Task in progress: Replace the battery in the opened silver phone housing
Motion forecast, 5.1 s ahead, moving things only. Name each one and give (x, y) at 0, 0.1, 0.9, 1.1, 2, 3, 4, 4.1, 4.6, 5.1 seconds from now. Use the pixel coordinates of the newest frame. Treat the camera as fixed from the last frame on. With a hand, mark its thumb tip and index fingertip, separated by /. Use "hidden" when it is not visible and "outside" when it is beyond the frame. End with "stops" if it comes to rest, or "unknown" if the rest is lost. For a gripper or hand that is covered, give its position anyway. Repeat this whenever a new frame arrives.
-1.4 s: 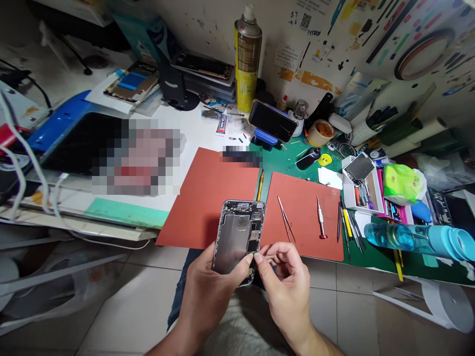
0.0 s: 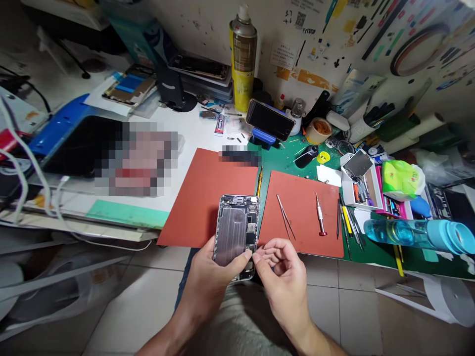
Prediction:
opened silver phone housing: (236, 236) (235, 236) (235, 236) (237, 238) (236, 236) (237, 235) (240, 233) (242, 233) (240, 232) (248, 234)
left hand: (250, 249)/(242, 238) (250, 250)/(242, 238) (250, 248)/(242, 241) (251, 249)/(242, 242) (227, 236)/(228, 235) (245, 243)/(242, 242) (242, 247)/(243, 253) (240, 246)/(243, 257) (247, 249)/(246, 258) (243, 255)/(241, 275)
right hand: (257, 253)/(263, 251) (256, 252)/(263, 251) (257, 252)/(263, 253) (259, 250)/(263, 255) (257, 259)/(250, 260) (255, 259)/(247, 258) (257, 254)/(248, 258) (257, 252)/(249, 258) (255, 253)/(248, 260) (253, 252)/(245, 256)

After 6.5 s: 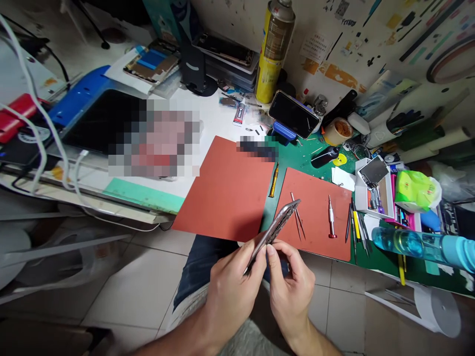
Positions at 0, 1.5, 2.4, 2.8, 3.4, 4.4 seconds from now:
opened silver phone housing: (272, 233) (276, 233) (276, 231) (275, 229) (267, 226) (261, 225)
left hand: (263, 249)/(271, 247) (260, 257)/(273, 235) (262, 255)/(272, 237) (260, 253)/(273, 236) (261, 243)/(264, 237) (265, 241)/(263, 234)
right hand: (271, 253)/(268, 249) (271, 253)/(263, 249) (270, 252)/(263, 248) (270, 251)/(263, 249) (274, 248)/(274, 240) (274, 248)/(273, 243)

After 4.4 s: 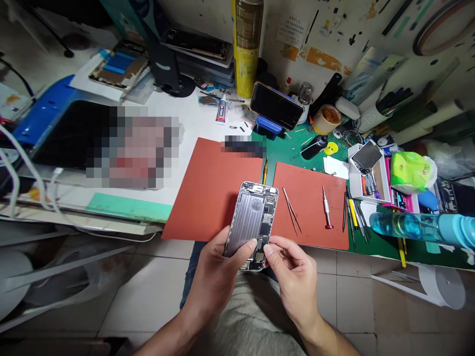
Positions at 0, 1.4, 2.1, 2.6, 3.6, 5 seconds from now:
right hand: (266, 248)/(265, 242) (266, 246)/(265, 238) (260, 251)/(262, 235) (259, 251)/(261, 237) stops

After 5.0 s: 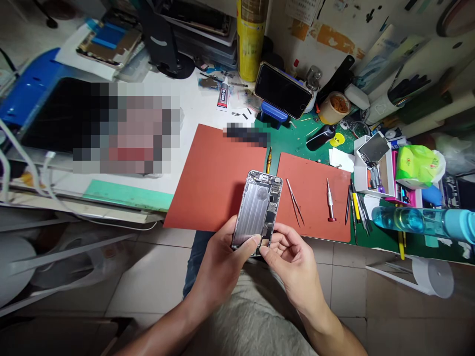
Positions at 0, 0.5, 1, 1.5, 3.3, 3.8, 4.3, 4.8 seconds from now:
opened silver phone housing: (258, 212) (258, 212) (261, 211) (264, 208) (240, 188) (240, 188) (240, 192) (233, 194)
black phone battery: (246, 134) (246, 134) (246, 134) (246, 134) (246, 134) (250, 137) (202, 142) (168, 227)
left hand: (261, 236)/(259, 230) (265, 236)/(262, 227) (266, 237)/(262, 229) (267, 244)/(268, 225) (282, 211)/(291, 210) (240, 140)/(248, 140) (184, 152)/(210, 130) (147, 235)/(169, 222)
right hand: (262, 246)/(266, 227) (268, 245)/(269, 227) (270, 244)/(271, 226) (274, 243)/(276, 225) (263, 212)/(257, 222) (264, 209)/(258, 221) (257, 216)/(254, 222) (226, 218)/(239, 193)

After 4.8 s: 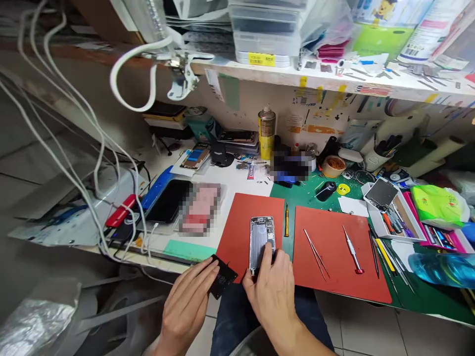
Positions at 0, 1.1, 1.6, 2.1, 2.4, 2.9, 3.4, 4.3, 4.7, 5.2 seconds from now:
opened silver phone housing: (262, 245) (254, 249) (254, 249) (254, 249) (254, 249) (254, 249) (254, 249) (254, 249) (252, 251) (252, 254)
black phone battery: (219, 275) (257, 272) (264, 279) (253, 261) (250, 255) stops
left hand: (203, 283)/(221, 270) (226, 268)/(228, 251) (249, 268)/(253, 284) (221, 247)/(227, 245) (223, 244)/(230, 237) (224, 247)/(234, 236) (222, 249)/(235, 237) (223, 248)/(235, 237) (218, 254)/(225, 244) (243, 272)/(244, 275)
right hand: (257, 269)/(266, 244) (272, 287)/(270, 303) (276, 295)/(277, 312) (264, 272)/(268, 293) (261, 263)/(266, 284) (259, 261)/(265, 283) (258, 263)/(267, 287) (269, 274)/(277, 292) (256, 281)/(274, 248) (265, 277)/(272, 247)

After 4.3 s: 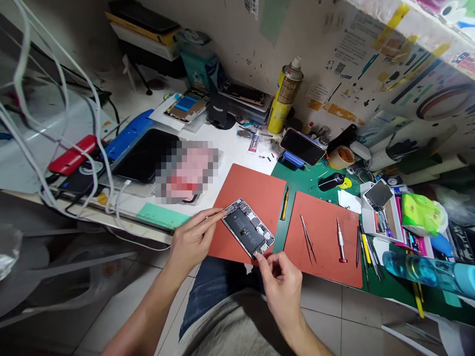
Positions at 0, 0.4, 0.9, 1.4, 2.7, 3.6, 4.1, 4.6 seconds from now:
opened silver phone housing: (248, 228) (245, 229) (246, 232) (247, 247) (252, 255) (257, 264) (258, 263) (261, 264)
black phone battery: (244, 230) (243, 230) (244, 234) (243, 247) (247, 252) (252, 264) (253, 262) (257, 261)
left hand: (212, 221)/(228, 212) (207, 228)/(217, 218) (235, 250)/(233, 251) (256, 253)/(246, 233) (267, 260)/(250, 239) (259, 252)/(256, 243) (259, 245)/(259, 240) (274, 270)/(262, 244)
right hand: (261, 255)/(265, 272) (246, 259)/(270, 230) (256, 257)/(270, 230) (266, 276)/(277, 255) (269, 271)/(268, 267) (269, 281)/(266, 285) (269, 280)/(264, 281) (281, 274)/(275, 277)

